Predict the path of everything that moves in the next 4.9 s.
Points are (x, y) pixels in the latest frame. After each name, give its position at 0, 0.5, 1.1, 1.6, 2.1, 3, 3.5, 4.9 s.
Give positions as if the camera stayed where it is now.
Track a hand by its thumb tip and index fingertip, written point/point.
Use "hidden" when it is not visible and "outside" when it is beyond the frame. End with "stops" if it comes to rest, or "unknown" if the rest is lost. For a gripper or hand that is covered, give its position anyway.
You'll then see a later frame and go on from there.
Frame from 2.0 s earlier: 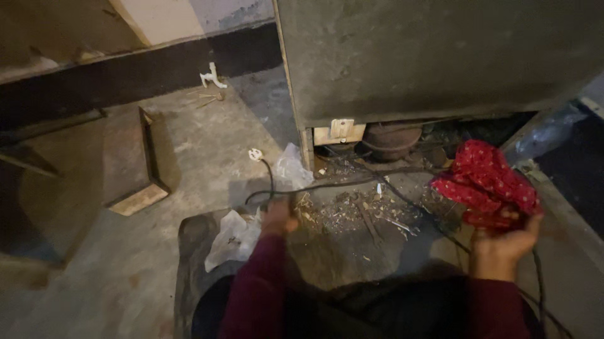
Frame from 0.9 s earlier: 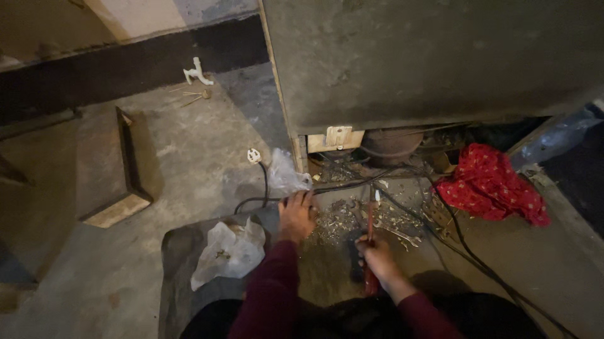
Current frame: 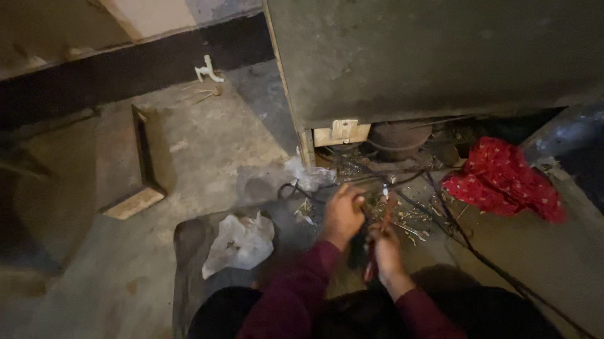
red-handled screwdriver: (377, 240) (363, 262) (384, 253) (396, 246) (397, 248) (399, 250) (423, 253) (399, 254)
white plug with black power cord: (300, 169) (302, 177) (301, 169) (300, 177) (297, 193) (321, 197) (338, 234) (335, 229)
clear crumpled plastic bag: (310, 174) (310, 190) (310, 190) (310, 190) (316, 190) (355, 187) (352, 205) (381, 195)
left hand: (359, 199)/(362, 189) (425, 289)/(425, 269) (312, 227)/(306, 221) (351, 260)/(343, 254) (387, 242)/(384, 244) (332, 230)/(316, 208) (337, 238)/(333, 223) (334, 232)/(335, 220)
right hand: (372, 231)/(372, 228) (364, 241)/(355, 241) (376, 232)/(371, 235) (390, 261)/(390, 242) (357, 262)/(355, 252) (398, 222)/(390, 225) (418, 223)/(410, 233) (406, 274)/(400, 248)

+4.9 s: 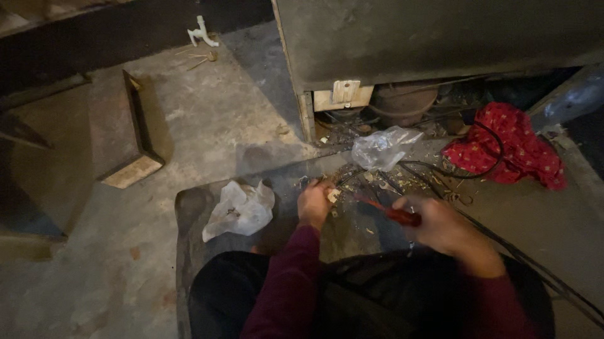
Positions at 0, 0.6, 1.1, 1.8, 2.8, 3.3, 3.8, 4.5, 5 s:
red-handled screwdriver: (396, 216) (398, 173) (381, 199) (374, 193) (390, 177) (382, 182) (380, 185) (374, 187) (373, 186)
left hand: (332, 198)/(333, 186) (331, 205)/(334, 186) (333, 208)/(336, 187) (376, 193)/(373, 177) (358, 198)/(355, 182) (366, 203)/(362, 184) (368, 204)/(365, 186) (367, 202)/(360, 184) (363, 202)/(360, 186)
right hand: (403, 234)/(398, 210) (421, 171)/(438, 155) (396, 186)/(399, 176) (388, 191)/(376, 186) (392, 179)/(384, 171) (389, 179)/(390, 160) (388, 181)/(394, 156) (375, 187)/(382, 177) (377, 187)/(376, 175)

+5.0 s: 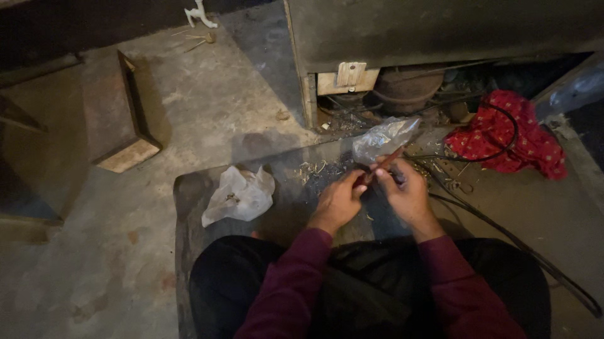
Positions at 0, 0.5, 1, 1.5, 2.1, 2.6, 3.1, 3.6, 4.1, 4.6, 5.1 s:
red-handled screwdriver: (376, 170) (384, 168) (380, 170) (378, 170) (375, 176) (374, 175) (372, 177) (373, 177) (373, 178) (376, 185) (377, 183)
left hand: (364, 186)/(362, 171) (360, 180)/(364, 164) (363, 178)/(367, 163) (362, 181)/(369, 166) (360, 188)/(367, 181) (366, 200)/(368, 182) (376, 200)/(370, 179) (376, 199)/(370, 180) (374, 199)/(370, 182) (376, 201)/(372, 181) (379, 196)/(373, 191)
right hand: (380, 171)/(379, 160) (404, 159)/(400, 147) (402, 162)/(401, 144) (388, 165)/(389, 148) (383, 168)/(377, 162) (378, 173)/(378, 167) (376, 179)/(377, 172) (376, 178)/(379, 169) (373, 180)/(374, 170) (377, 174)/(385, 168) (387, 169)/(382, 162)

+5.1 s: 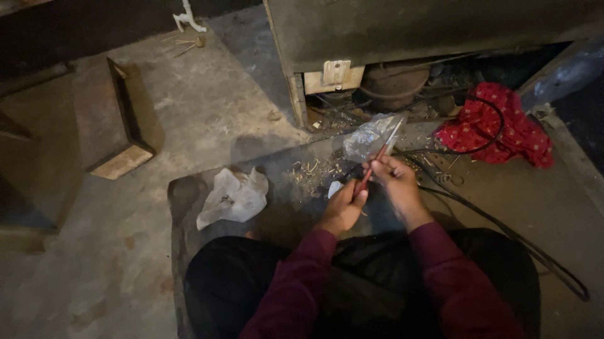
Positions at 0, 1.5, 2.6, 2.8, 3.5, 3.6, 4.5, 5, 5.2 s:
red-handled screwdriver: (365, 179) (346, 184) (397, 160) (410, 155) (395, 152) (394, 151) (388, 169) (381, 176) (379, 176)
left hand: (367, 191)/(362, 187) (312, 154)/(302, 152) (349, 185)/(357, 177) (347, 177)/(343, 166) (339, 200)/(338, 181) (335, 193)/(331, 177) (326, 189)/(328, 176) stops
right hand: (375, 164)/(370, 158) (364, 196)/(365, 191) (364, 170)/(364, 171) (374, 163)/(377, 161) (371, 166)/(384, 155) (370, 167)/(384, 157) (365, 175)/(375, 167) (356, 179)/(362, 173) (355, 179)/(360, 174)

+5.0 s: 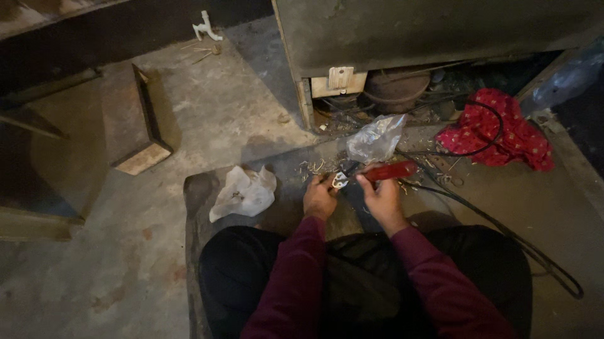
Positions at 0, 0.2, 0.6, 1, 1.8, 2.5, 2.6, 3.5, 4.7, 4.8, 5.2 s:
red-handled screwdriver: (382, 173) (381, 173) (377, 172) (370, 164) (386, 169) (383, 172) (379, 172) (364, 165) (346, 145) stops
left hand: (335, 190)/(335, 174) (334, 190)/(335, 173) (334, 191)/(335, 174) (334, 190)/(335, 175) (333, 190)/(334, 174) (333, 190)/(335, 174) (333, 190)/(336, 174) (334, 183)/(332, 163) (352, 146)/(346, 122) (352, 148)/(350, 120) (348, 147)/(349, 125)
right hand: (359, 176)/(365, 171) (358, 176)/(363, 172) (356, 176)/(361, 172) (349, 172)/(359, 168) (362, 174)/(371, 173) (356, 175)/(364, 173) (355, 175)/(363, 175) (347, 175)/(353, 173) (346, 162)/(348, 143) (346, 162)/(349, 143) (348, 161)/(354, 146)

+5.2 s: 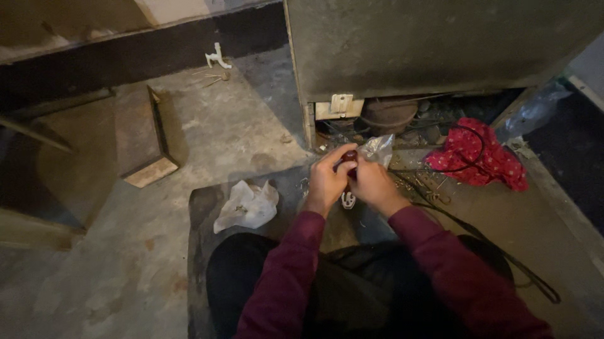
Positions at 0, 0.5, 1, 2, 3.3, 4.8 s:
left hand: (351, 162)/(353, 143) (355, 164)/(349, 145) (340, 206)/(343, 190) (339, 215)/(341, 200) (341, 216)/(342, 195) (342, 217)/(342, 195)
right hand: (349, 175)/(355, 162) (350, 177)/(347, 160) (354, 176)/(363, 167) (351, 156)/(363, 140) (361, 159)/(356, 142) (366, 160)/(364, 139)

